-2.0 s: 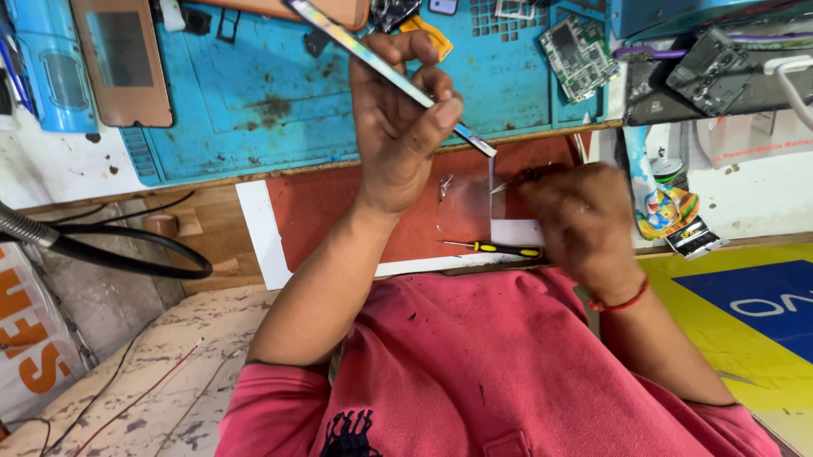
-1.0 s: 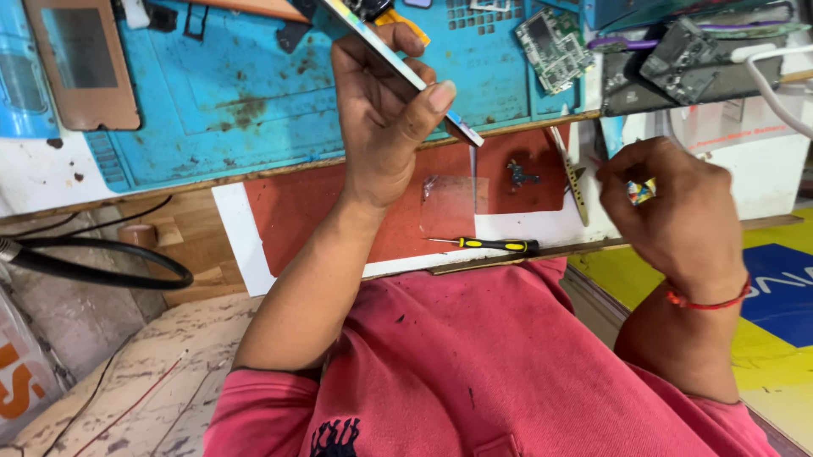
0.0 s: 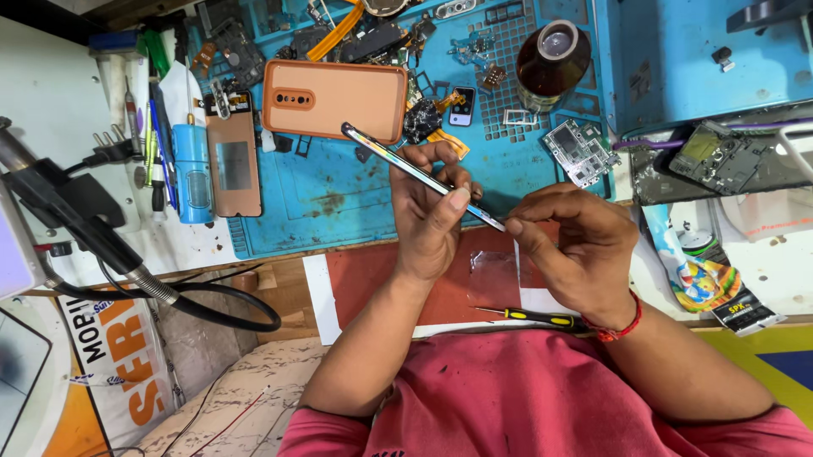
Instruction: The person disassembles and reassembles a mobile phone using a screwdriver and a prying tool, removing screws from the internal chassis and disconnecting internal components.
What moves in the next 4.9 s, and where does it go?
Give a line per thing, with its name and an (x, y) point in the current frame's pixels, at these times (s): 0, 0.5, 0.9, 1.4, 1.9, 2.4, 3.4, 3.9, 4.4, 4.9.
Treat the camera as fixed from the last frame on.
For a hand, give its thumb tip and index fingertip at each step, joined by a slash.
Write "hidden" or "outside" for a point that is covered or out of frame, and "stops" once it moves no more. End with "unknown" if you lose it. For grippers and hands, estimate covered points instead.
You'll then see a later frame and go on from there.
opened smartphone with colourful edge: (423, 175) (423, 178) (424, 179) (433, 184) (437, 182) (425, 191) (438, 188) (425, 189) stops
left hand: (462, 195)/(425, 160) (468, 199)/(426, 162) (479, 204)/(430, 164) (489, 214)/(440, 167) (490, 217)/(440, 169) (482, 213)/(428, 177) (499, 204)/(433, 172) (478, 217)/(430, 174) (475, 226)/(435, 176) (480, 228)/(435, 177)
right hand: (516, 225)/(527, 218) (513, 226)/(524, 223) (512, 228)/(525, 228) (520, 237)/(527, 233) (521, 236)/(532, 222) (515, 245)/(564, 230) (521, 219)/(559, 250) (540, 251)/(572, 225) (515, 255)/(554, 231) (510, 251)/(559, 240)

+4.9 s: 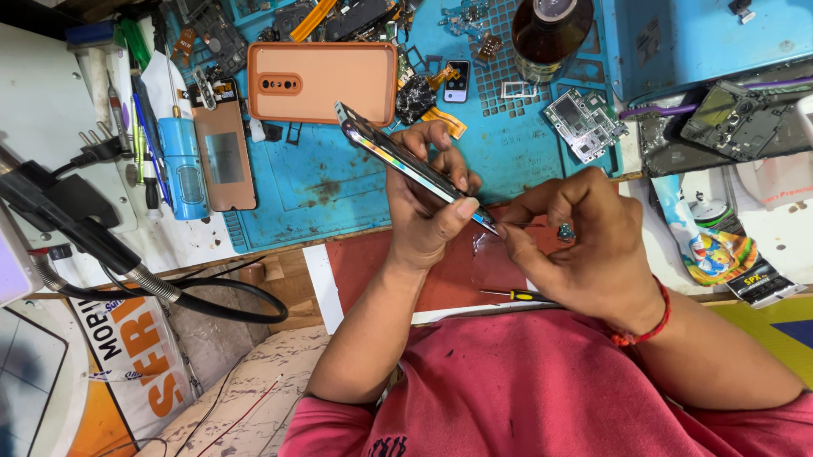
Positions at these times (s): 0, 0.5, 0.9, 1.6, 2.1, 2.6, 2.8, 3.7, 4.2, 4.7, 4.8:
opened smartphone with colourful edge: (417, 169) (418, 169) (420, 168) (395, 196) (400, 253) (405, 274) (406, 276) (405, 275) (402, 265) (394, 247) (392, 261)
left hand: (475, 205)/(424, 153) (486, 202)/(425, 155) (487, 209)/(427, 158) (444, 237)/(407, 174) (470, 265)/(396, 217) (484, 287)/(405, 233) (487, 288)/(407, 236) (489, 273)/(403, 237) (490, 264)/(406, 231) (470, 257)/(394, 226) (472, 265)/(394, 235)
right hand: (507, 226)/(558, 213) (511, 223)/(553, 237) (514, 218)/(567, 205) (547, 273)/(537, 260) (505, 276)/(568, 308) (510, 270)/(568, 311) (508, 270)/(567, 317) (503, 258)/(538, 294) (500, 253)/(547, 253) (502, 275)/(518, 266) (497, 273)/(509, 265)

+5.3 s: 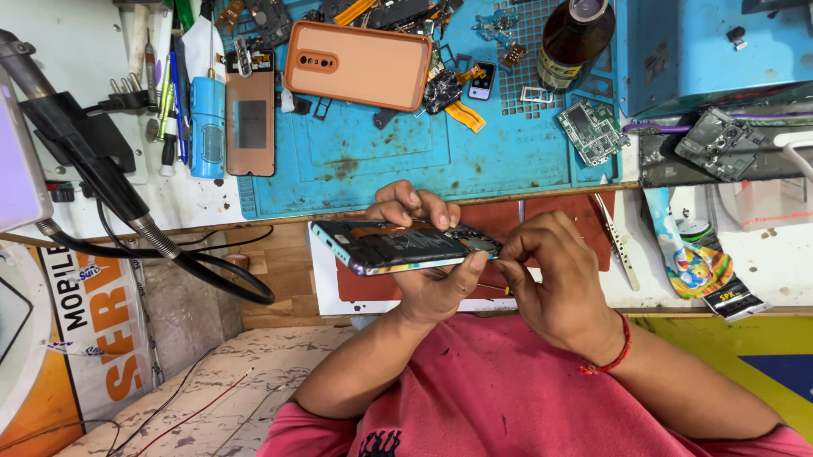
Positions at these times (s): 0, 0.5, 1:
opened smartphone with colourful edge: (406, 246) (417, 241) (419, 225)
left hand: (484, 259)/(412, 219) (486, 277)/(426, 221) (465, 259)/(429, 209)
right hand: (501, 259)/(513, 252) (504, 288)/(515, 277) (507, 293)/(504, 277)

